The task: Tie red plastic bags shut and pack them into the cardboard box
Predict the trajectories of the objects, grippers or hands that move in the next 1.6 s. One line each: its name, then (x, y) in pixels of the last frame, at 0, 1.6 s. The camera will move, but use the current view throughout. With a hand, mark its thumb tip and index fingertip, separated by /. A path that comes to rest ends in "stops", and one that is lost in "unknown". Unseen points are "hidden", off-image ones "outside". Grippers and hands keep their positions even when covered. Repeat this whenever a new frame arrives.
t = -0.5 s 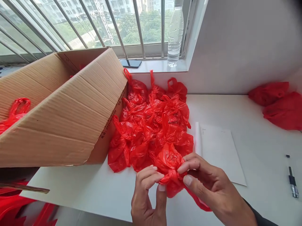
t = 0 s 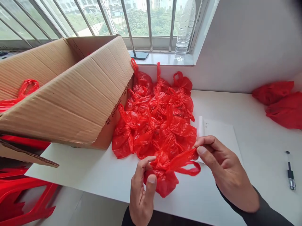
red plastic bag with packets: (164, 172) (160, 167)
left hand: (155, 174)/(154, 161) (131, 165)/(132, 158)
right hand: (198, 150)/(193, 150) (193, 152)/(195, 158)

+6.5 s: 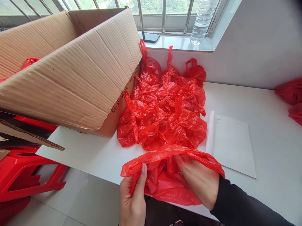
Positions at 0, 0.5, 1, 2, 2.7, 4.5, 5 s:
left hand: (143, 169)/(143, 169) (144, 171)/(143, 169) (145, 172)/(142, 167) (144, 175)/(142, 170) (144, 174)/(141, 172) unknown
right hand: (179, 166)/(172, 159) (179, 167)/(177, 174) unknown

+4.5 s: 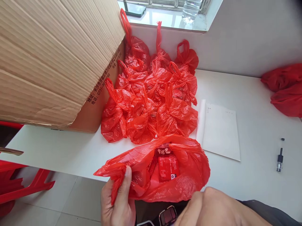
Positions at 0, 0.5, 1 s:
red plastic bag with packets: hidden (161, 171) (156, 166)

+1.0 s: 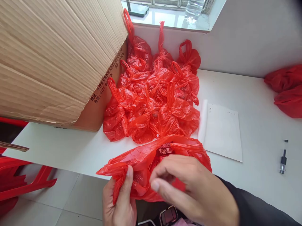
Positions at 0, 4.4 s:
red plastic bag with packets: (158, 165) (170, 168)
right hand: (155, 184)/(156, 191) (169, 152)/(165, 154)

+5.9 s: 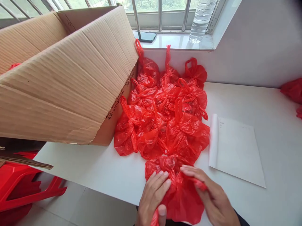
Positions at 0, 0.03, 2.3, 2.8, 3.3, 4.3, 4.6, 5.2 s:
red plastic bag with packets: (177, 190) (177, 189) (162, 62) (168, 67) stops
red plastic bag with packets: (299, 112) (299, 112) (299, 112) outside (286, 109) (171, 159) (176, 161) (175, 162)
left hand: (166, 210)/(170, 183) (162, 210)/(167, 184) (169, 62)/(165, 66) unknown

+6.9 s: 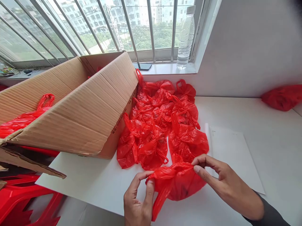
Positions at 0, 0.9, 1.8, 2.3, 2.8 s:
red plastic bag with packets: (179, 181) (178, 179) (175, 179) (161, 194) (158, 196)
left hand: (153, 180)/(153, 175) (151, 175)/(148, 173) (153, 184)/(149, 182) (139, 184)/(138, 178) (138, 194)/(137, 189)
right hand: (195, 166)/(193, 171) (203, 161)/(200, 164) (210, 203)/(207, 204) (188, 191)/(180, 183) (179, 188)/(169, 183)

